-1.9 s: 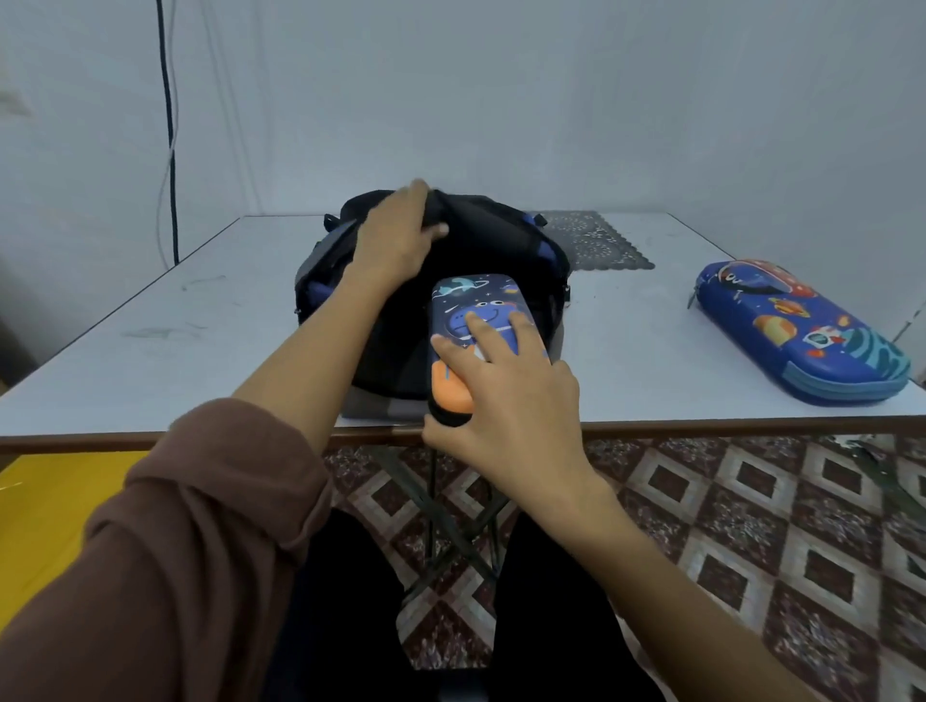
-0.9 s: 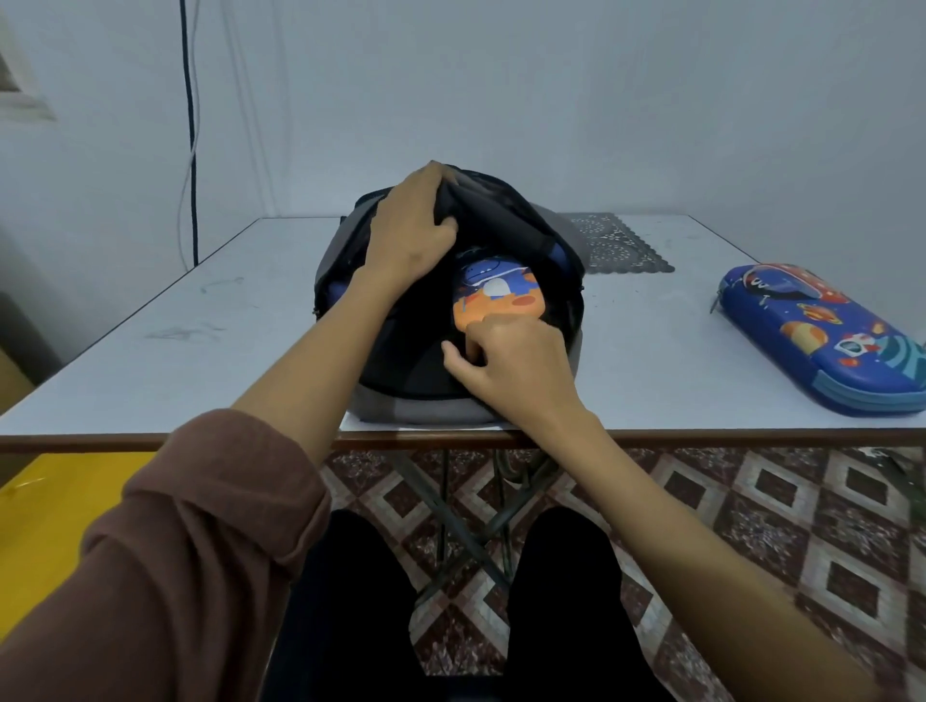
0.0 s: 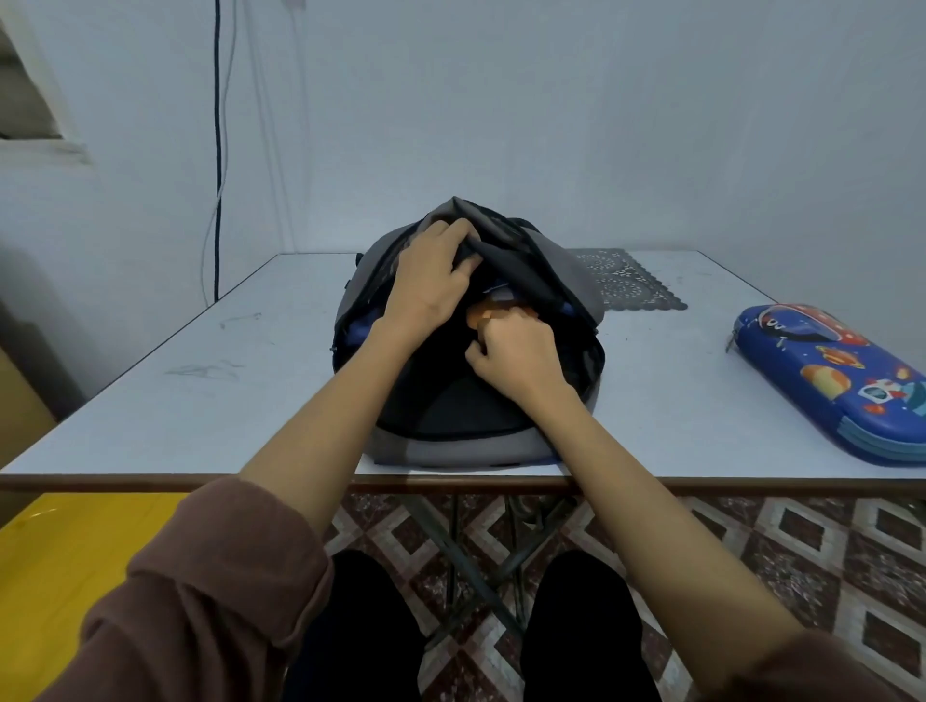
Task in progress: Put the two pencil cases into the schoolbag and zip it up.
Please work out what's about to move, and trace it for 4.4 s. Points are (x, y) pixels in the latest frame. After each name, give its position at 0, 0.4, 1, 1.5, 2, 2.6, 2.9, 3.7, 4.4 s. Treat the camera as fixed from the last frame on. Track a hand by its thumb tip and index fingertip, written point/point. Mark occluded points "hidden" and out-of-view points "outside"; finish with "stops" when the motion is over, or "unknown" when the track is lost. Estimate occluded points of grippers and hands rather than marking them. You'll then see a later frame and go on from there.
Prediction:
blue space pencil case with teal zipper: (836, 378) (836, 378) (836, 378) (836, 378) (836, 378) (836, 378) (836, 378) (844, 378) (709, 320)
left hand: (476, 253)/(471, 248) (471, 252)/(469, 247) (465, 245)/(466, 241) (466, 247)/(468, 241) (467, 254)/(466, 249) (495, 359)/(480, 327) (597, 293)/(582, 290) (855, 342)/(765, 334) (738, 298)/(656, 266)
right hand: (481, 343)/(488, 338) (465, 355)/(481, 328) (472, 336)/(482, 311) (442, 344)/(483, 310) (442, 345)/(480, 310) (513, 401)/(506, 376) (622, 344)/(605, 330) (886, 345)/(855, 355) (735, 309)/(720, 289)

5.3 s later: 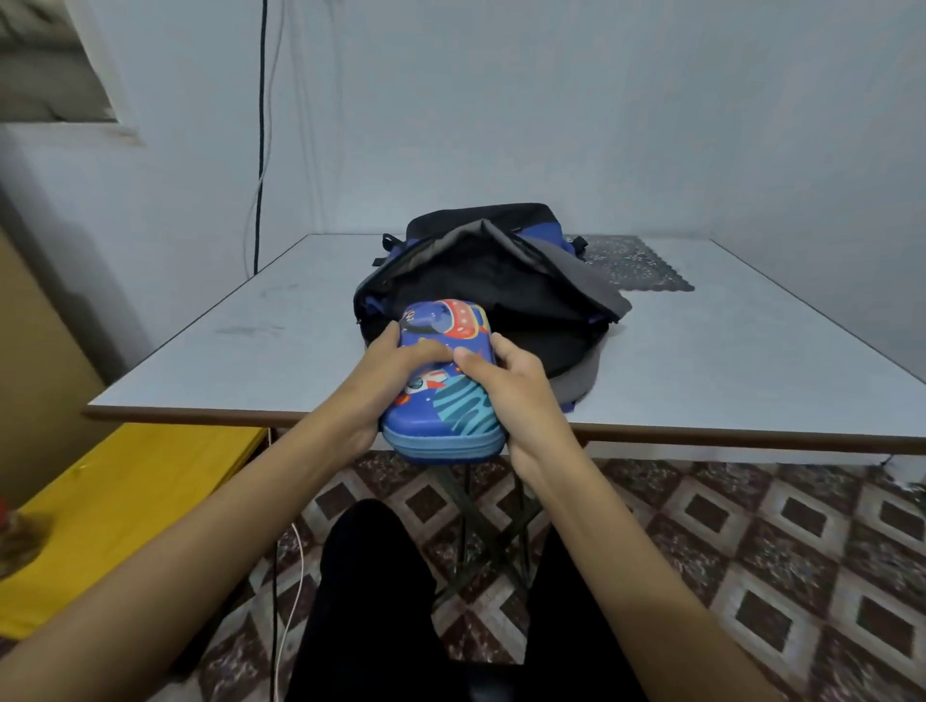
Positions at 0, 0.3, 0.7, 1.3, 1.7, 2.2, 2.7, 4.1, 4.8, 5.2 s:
blue space pencil case with teal zipper: (443, 376) (440, 377) (439, 377) (438, 377) (436, 340) (426, 321) (428, 305) (442, 278) stops
left hand: (455, 353)/(444, 339) (387, 305)/(405, 284) (413, 315)/(421, 304) (409, 235)/(432, 215) (407, 249)/(429, 222) (406, 257)/(430, 228) (387, 255)/(430, 223) (388, 254)/(436, 232) (382, 261)/(434, 239) (383, 275)/(432, 251)
right hand: (453, 345)/(455, 334) (455, 346)/(460, 330) (456, 346)/(461, 329) (440, 359)/(470, 322) (438, 332)/(468, 298) (431, 305)/(444, 276) (421, 342)/(418, 289) (432, 323)/(433, 296) (425, 312)/(439, 298) (435, 317)/(442, 301)

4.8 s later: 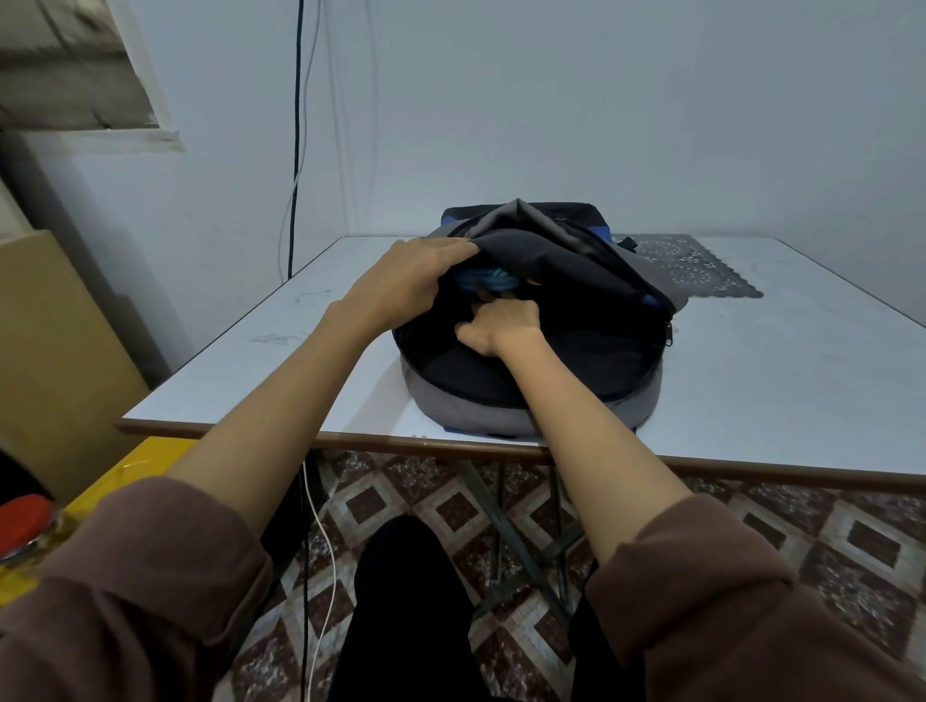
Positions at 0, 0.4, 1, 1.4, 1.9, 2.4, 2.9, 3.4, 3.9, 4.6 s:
left hand: (421, 269)/(477, 244) (421, 284)/(474, 258) (408, 255)/(427, 251) (449, 295)/(443, 256) (411, 375)/(438, 361) (379, 351)/(402, 315) (390, 345)/(392, 331) (389, 352)/(404, 346) (398, 383)/(403, 370) (396, 406)/(400, 394)
right hand: (464, 322)/(478, 306) (475, 328)/(481, 310) (617, 238)/(596, 238) (597, 290)/(609, 259) (646, 370)/(634, 359) (630, 400)/(610, 383) (468, 286)/(439, 272) (435, 306)/(420, 314) (440, 307)/(424, 307) (405, 353)/(382, 348)

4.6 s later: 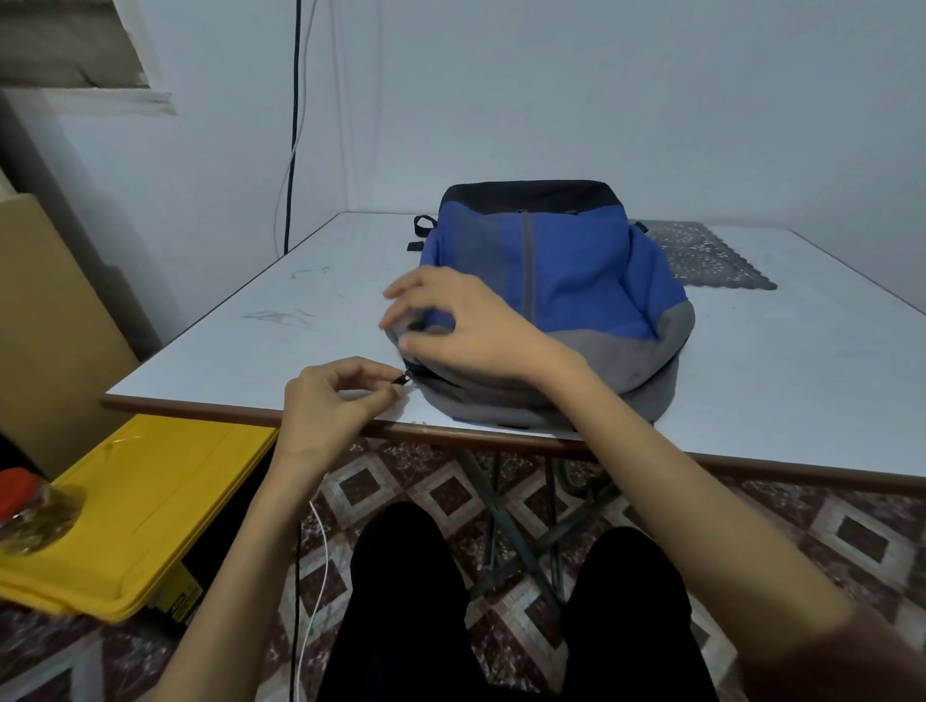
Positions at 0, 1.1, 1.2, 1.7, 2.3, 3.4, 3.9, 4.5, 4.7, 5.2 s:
blue, gray and black backpack: (541, 301) (544, 302) (545, 302) (541, 303) (538, 303) (520, 296) (519, 296) (519, 295) (520, 297) (529, 299)
left hand: (396, 390)/(401, 378) (404, 348)/(407, 331) (403, 349)/(407, 332) (401, 348)/(404, 332) (402, 329)/(396, 304) (697, 294)/(652, 301) (658, 290)/(643, 301) (664, 306)/(646, 302) (656, 307)/(639, 302) (656, 308)/(638, 298)
right hand: (407, 335)/(383, 328) (436, 372)/(434, 393) (449, 377)/(446, 398) (530, 394)/(532, 416) (612, 388)/(597, 381) (685, 320)/(674, 299) (689, 332)/(669, 304) (693, 340)/(679, 342) (697, 356)/(687, 358) (679, 410)/(672, 404)

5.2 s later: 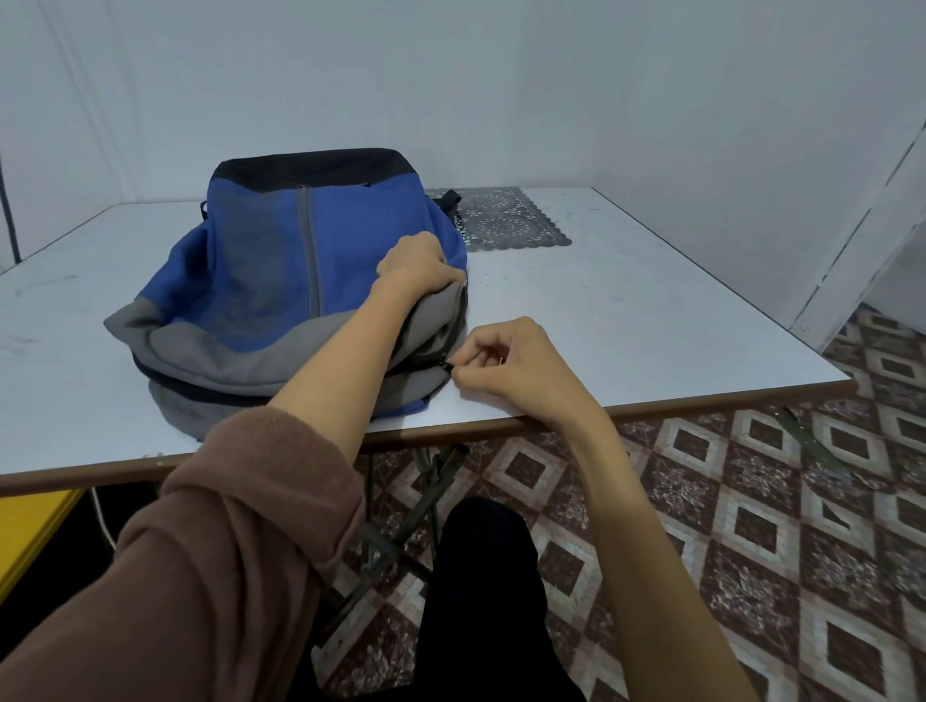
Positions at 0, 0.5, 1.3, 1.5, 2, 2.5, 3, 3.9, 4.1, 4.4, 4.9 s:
left hand: (455, 276)/(428, 269) (453, 321)/(444, 335) (404, 378)/(401, 388) (348, 404)/(343, 416) (245, 375)/(231, 398) (225, 334)/(169, 338) (198, 331)/(177, 334) (179, 281)/(172, 304) (181, 301)/(172, 322) (182, 305)/(172, 324) (172, 299)/(163, 306)
right hand: (461, 379)/(455, 375) (470, 298)/(468, 331) (463, 320)/(474, 333) (465, 320)/(475, 331) (471, 299)/(486, 306) (411, 306)/(434, 308) (430, 307)/(431, 295) (406, 260)/(419, 255) (408, 300)/(428, 305) (409, 239)/(425, 250) (416, 245)/(429, 226)

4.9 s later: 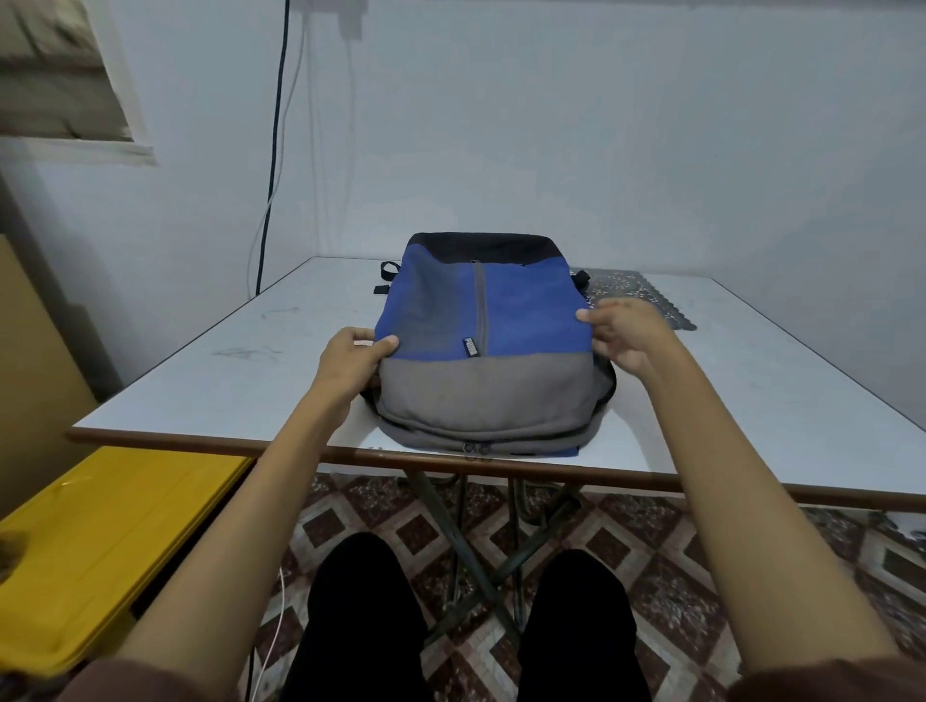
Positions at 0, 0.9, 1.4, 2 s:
blue, gray and black backpack: (486, 342) (483, 332) (481, 306) (479, 306)
left hand: (393, 336)/(379, 340) (393, 357)/(398, 333) (406, 328)/(419, 310) (435, 352)/(440, 336)
right hand: (576, 318)/(592, 305) (559, 364)/(581, 329) (547, 338)/(570, 303) (499, 347)/(496, 336)

